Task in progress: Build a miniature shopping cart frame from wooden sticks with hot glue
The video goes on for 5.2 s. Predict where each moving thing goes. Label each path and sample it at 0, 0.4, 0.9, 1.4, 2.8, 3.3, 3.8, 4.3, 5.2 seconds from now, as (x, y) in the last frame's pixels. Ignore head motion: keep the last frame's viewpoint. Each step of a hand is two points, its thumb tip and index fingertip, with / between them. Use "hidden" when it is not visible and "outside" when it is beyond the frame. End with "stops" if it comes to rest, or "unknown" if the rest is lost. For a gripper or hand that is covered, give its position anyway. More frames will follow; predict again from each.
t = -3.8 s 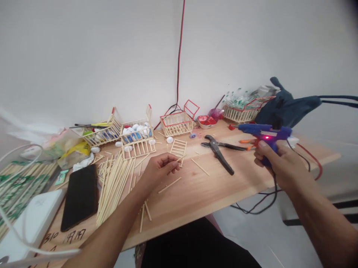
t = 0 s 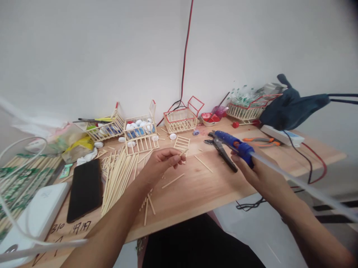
blue hot glue gun: (235, 146) (271, 139) (262, 142) (252, 143) stops
short wooden stick: (184, 154) (177, 152) (181, 164) (182, 166) (179, 162) hidden hidden hidden hidden
short wooden stick: (204, 164) (204, 164) (204, 164) (204, 164) (190, 152) stops
left hand: (182, 157)/(185, 160) (178, 153)/(178, 155) (185, 158)/(184, 163) (184, 158)/(185, 165) (176, 166)/(180, 165) (178, 166)/(184, 163) (179, 166)/(182, 167) (179, 165)/(183, 166) (179, 165)/(184, 164)
right hand: (233, 156)/(233, 152) (268, 145)/(270, 136) (260, 148)/(260, 137) (242, 145)/(235, 137) (190, 155)/(192, 159) stops

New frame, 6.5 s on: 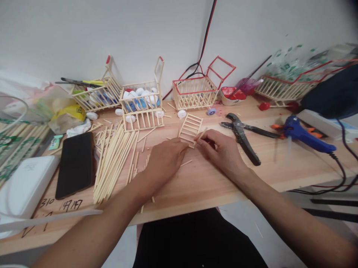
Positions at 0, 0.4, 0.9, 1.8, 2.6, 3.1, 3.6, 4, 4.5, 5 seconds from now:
left hand: (186, 149)/(190, 150) (186, 149)/(189, 151) (186, 149)/(190, 150) (186, 149)/(190, 151) (164, 122)/(172, 115) (165, 135)/(172, 133) (171, 140)/(175, 143) stops

